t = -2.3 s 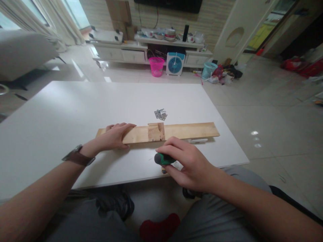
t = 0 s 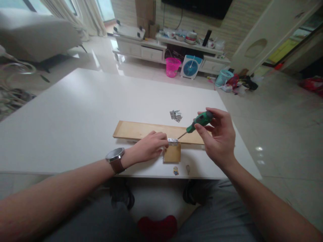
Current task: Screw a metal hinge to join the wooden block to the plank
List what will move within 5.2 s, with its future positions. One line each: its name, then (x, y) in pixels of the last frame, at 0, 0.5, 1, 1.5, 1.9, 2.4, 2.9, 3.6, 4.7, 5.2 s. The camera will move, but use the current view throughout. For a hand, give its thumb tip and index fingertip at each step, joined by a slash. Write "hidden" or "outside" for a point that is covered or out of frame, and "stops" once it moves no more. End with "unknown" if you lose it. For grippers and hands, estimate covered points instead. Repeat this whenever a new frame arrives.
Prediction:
green-handled screwdriver: (198, 123) (191, 125) (189, 127) (193, 129) (195, 126) (185, 133) (192, 125) (191, 122) (191, 124) (193, 124)
left hand: (161, 149)/(167, 150) (165, 152)/(162, 153) (169, 150)/(164, 154) (162, 147)/(167, 148) (160, 147)/(167, 147) (158, 147)/(165, 144) stops
right hand: (195, 126)/(205, 111) (189, 127)/(197, 111) (185, 132)/(191, 115) (190, 135)/(191, 121) (191, 132)/(197, 117) (187, 141)/(186, 125) (191, 129)/(198, 114) (193, 127)/(197, 110) (192, 125)/(199, 115) (197, 125)/(199, 114)

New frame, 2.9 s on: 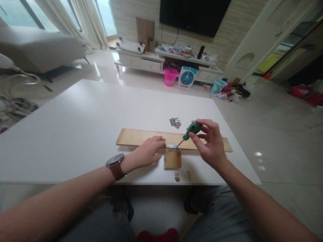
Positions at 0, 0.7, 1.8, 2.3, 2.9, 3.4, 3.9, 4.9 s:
right hand: (190, 135)/(196, 122) (192, 133)/(195, 118) (191, 132)/(196, 123) (195, 132)/(197, 122) (195, 131)/(195, 122) (194, 132)/(196, 124) (196, 132)/(198, 123) (198, 131)/(198, 121)

